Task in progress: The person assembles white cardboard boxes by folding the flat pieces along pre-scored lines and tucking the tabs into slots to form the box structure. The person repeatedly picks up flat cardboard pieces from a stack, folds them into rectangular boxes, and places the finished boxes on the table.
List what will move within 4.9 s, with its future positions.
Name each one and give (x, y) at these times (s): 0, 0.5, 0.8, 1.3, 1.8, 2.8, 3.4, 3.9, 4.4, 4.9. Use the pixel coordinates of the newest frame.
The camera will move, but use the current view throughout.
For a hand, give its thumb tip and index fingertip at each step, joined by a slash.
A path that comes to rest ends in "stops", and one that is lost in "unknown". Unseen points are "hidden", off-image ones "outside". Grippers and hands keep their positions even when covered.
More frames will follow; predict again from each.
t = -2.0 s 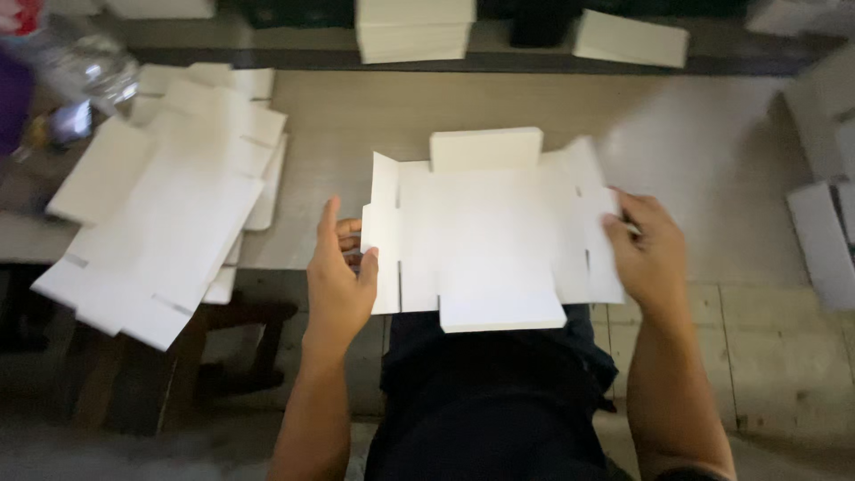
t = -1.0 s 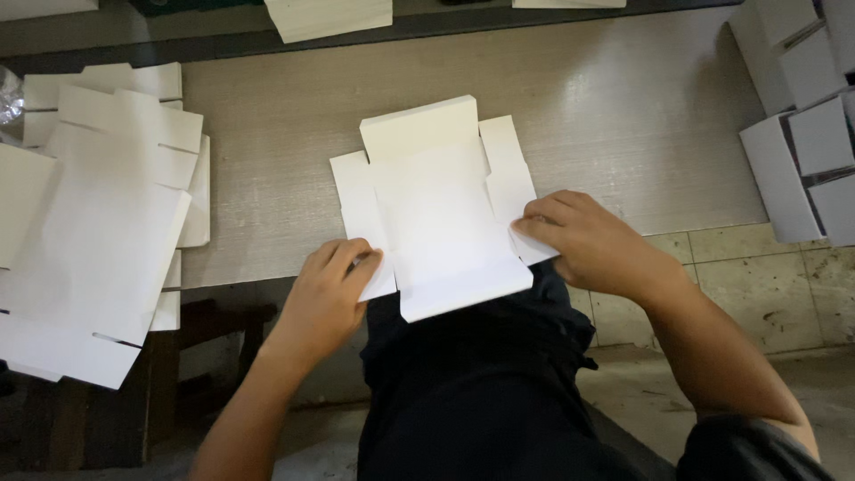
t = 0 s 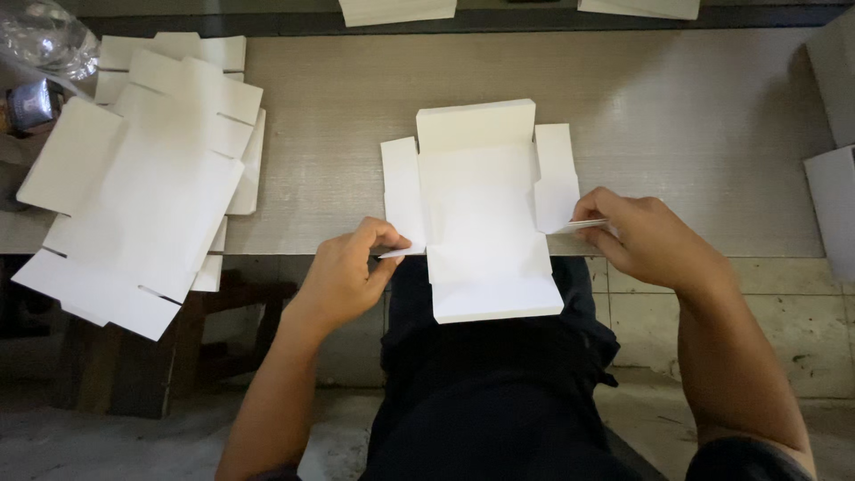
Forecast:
white cardboard box blank: (484, 208) (484, 209) (487, 206) (487, 209) (488, 207) (487, 206) (487, 206) (490, 207) (492, 209) (495, 195)
left hand: (397, 261)/(395, 242) (404, 241)/(409, 239) (405, 245)/(411, 241) (406, 245)/(408, 246) (406, 246)/(406, 248) (399, 244)/(406, 242) (401, 248)/(407, 241) (407, 247)/(411, 243) (413, 240)/(418, 242) (433, 229)/(436, 225)
right hand: (584, 235)/(583, 220) (588, 244)/(583, 239) (593, 246)/(536, 219) (596, 234)/(546, 214) (602, 242)/(544, 211) (554, 207)/(552, 214) (554, 224)/(555, 225) (592, 236)/(563, 225) (563, 241)/(597, 227) (541, 218)/(529, 212)

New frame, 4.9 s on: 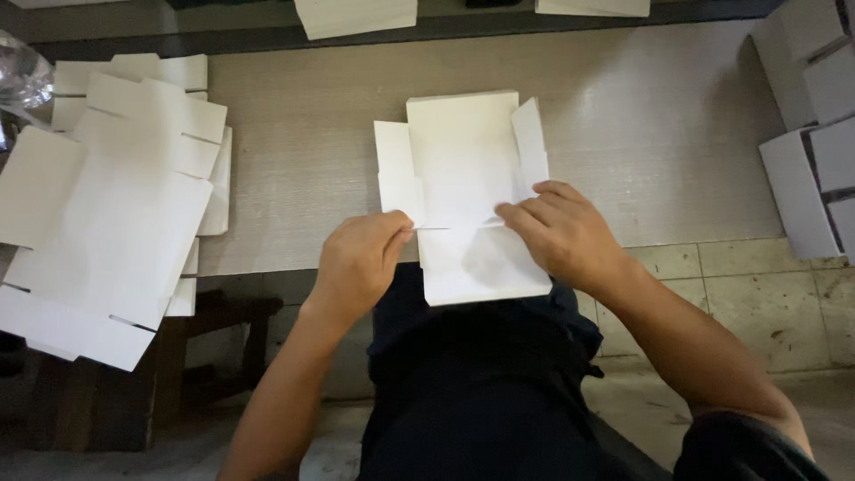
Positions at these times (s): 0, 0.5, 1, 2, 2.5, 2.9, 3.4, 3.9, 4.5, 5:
white cardboard box blank: (465, 195) (490, 200) (492, 206) (495, 186) (448, 165) (444, 164) (458, 167) (469, 152) (457, 158) (475, 171)
left hand: (407, 234)/(409, 229) (459, 264)/(459, 260) (454, 261)/(463, 246) (438, 237)/(419, 198) (437, 231)/(356, 170) (428, 243)/(430, 234) (456, 240)/(467, 239) (471, 265)/(466, 236) (469, 233)/(475, 218) (456, 245)/(461, 244)
right hand: (512, 215)/(500, 210) (508, 255)/(501, 246) (493, 304)/(475, 240) (460, 251)/(457, 226) (463, 247)/(453, 245) (455, 248)/(460, 243) (492, 257)/(496, 222) (477, 240)/(481, 207) (476, 231)/(500, 230) (482, 252)/(489, 246)

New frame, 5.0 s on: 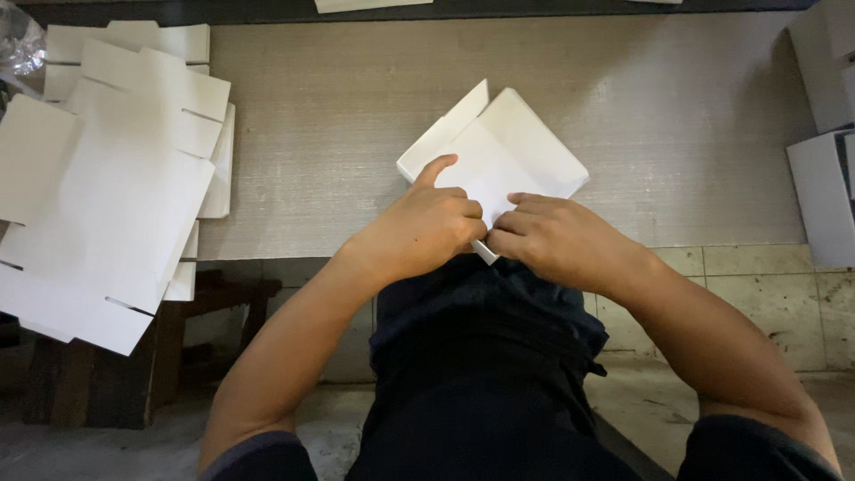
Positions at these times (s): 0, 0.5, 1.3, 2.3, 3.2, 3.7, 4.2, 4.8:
white cardboard box blank: (492, 163) (499, 158) (506, 155) (503, 179) (500, 184) (476, 220) (469, 198) (469, 192)
left hand: (468, 239)/(473, 238) (470, 228)/(472, 232) (482, 229)/(483, 218) (483, 161)/(479, 120) (459, 114)/(463, 129) (484, 137)/(493, 103) (443, 236)/(442, 232) (452, 227)/(454, 222)
right hand: (495, 248)/(502, 242) (505, 262)/(506, 249) (519, 231)/(519, 225) (547, 147)/(575, 86) (485, 194)/(480, 155) (523, 180)/(520, 169) (524, 182)/(522, 166) (498, 222)/(496, 220)

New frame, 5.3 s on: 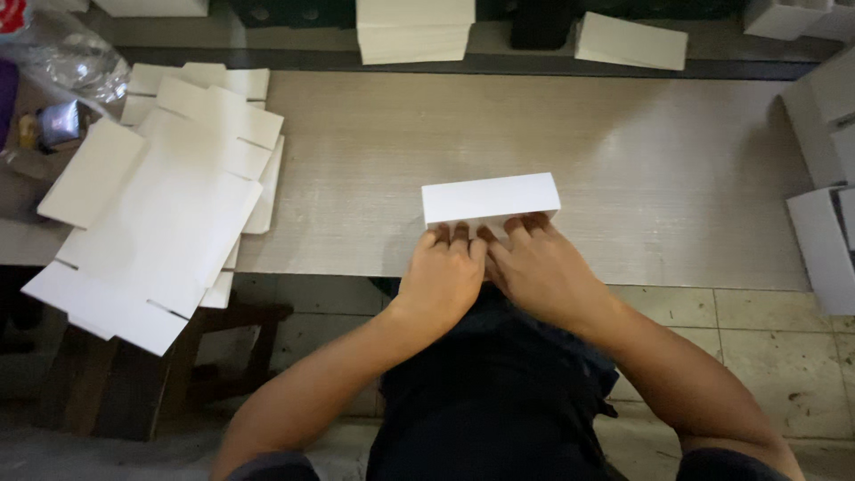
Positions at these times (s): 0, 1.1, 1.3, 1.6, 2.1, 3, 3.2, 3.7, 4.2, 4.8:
white cardboard box blank: (490, 207) (495, 204) (494, 208) (493, 210) (489, 193) (506, 195) (512, 197) (510, 198) (490, 198) (476, 210)
left hand: (472, 255)/(475, 245) (447, 223)/(440, 180) (446, 228)/(442, 185) (436, 244)/(441, 186) (431, 224)/(430, 172) (474, 246)/(480, 251) (483, 251)/(491, 250) (491, 271)/(491, 248) (452, 232)/(448, 228) (479, 259)/(483, 248)
right hand: (484, 264)/(488, 237) (493, 274)/(482, 255) (446, 317)/(455, 238) (448, 326)/(450, 234) (423, 284)/(435, 221) (501, 266)/(504, 224) (506, 272)/(511, 226) (499, 265)/(503, 218) (518, 236)/(534, 230) (509, 273)/(521, 267)

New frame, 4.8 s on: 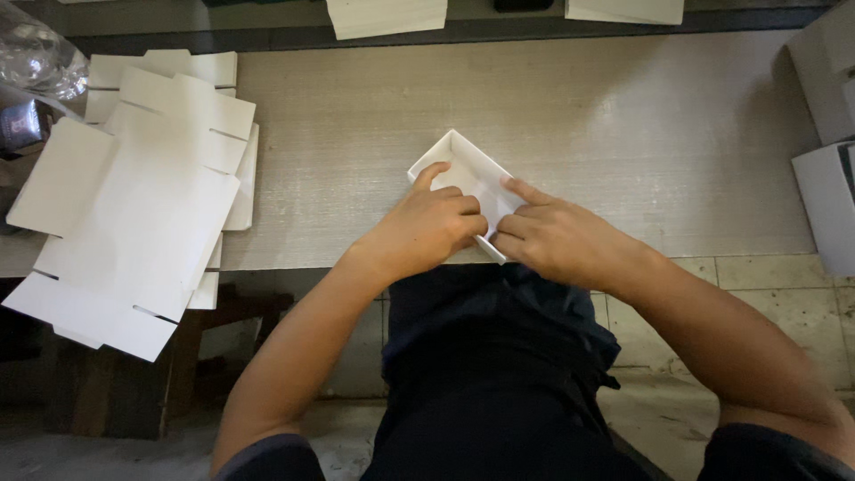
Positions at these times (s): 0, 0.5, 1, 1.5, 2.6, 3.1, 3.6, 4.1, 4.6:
white cardboard box blank: (466, 191) (483, 191) (495, 177) (510, 153) (484, 182) (475, 188) (489, 188) (552, 179) (812, 73)
white rectangular insert card: (624, 9) (624, 9) (624, 9) (624, 9) (510, 169) (479, 190) (474, 200) (483, 200) hidden
left hand: (472, 242)/(475, 231) (481, 251)/(473, 230) (487, 243)/(480, 214) (448, 210)/(393, 126) (456, 231)/(408, 133) (452, 231)/(421, 143) (453, 232)/(427, 143) (452, 233)/(411, 137) (453, 226)/(418, 139)
right hand: (504, 255)/(515, 248) (507, 272)/(509, 253) (499, 245)/(493, 223) (549, 76)/(553, 33) (555, 168)/(533, 171) (520, 199)/(505, 206) (487, 239)/(480, 207) (503, 220)/(500, 214) (715, 107)/(725, 92)

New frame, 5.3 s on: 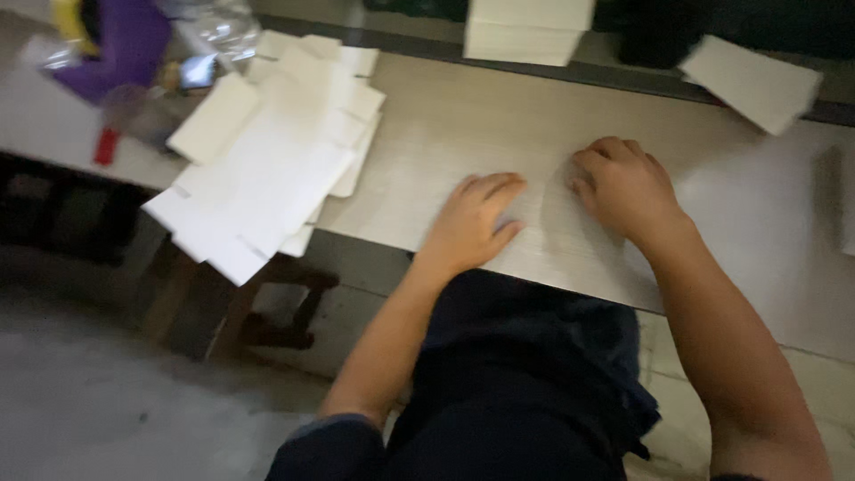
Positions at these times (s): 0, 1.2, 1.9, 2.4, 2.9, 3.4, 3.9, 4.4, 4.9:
white cardboard box blank: (267, 163) (543, 217) (536, 227) (540, 236) stops
left hand: (519, 230)/(527, 186) (530, 312)/(520, 260) (460, 267)/(481, 255) (462, 275)/(482, 263) (482, 277)/(485, 268) (471, 255)/(498, 244) (471, 249)/(483, 252) (465, 255)/(491, 243) (456, 277)/(466, 270)
right hand: (582, 180)/(580, 160) (668, 219)/(670, 198) (649, 278)/(627, 252) (644, 306)/(625, 279) (626, 301)/(626, 266) (624, 252)/(604, 254) (620, 251)/(623, 255) (638, 265)/(622, 258) (662, 298)/(635, 280)

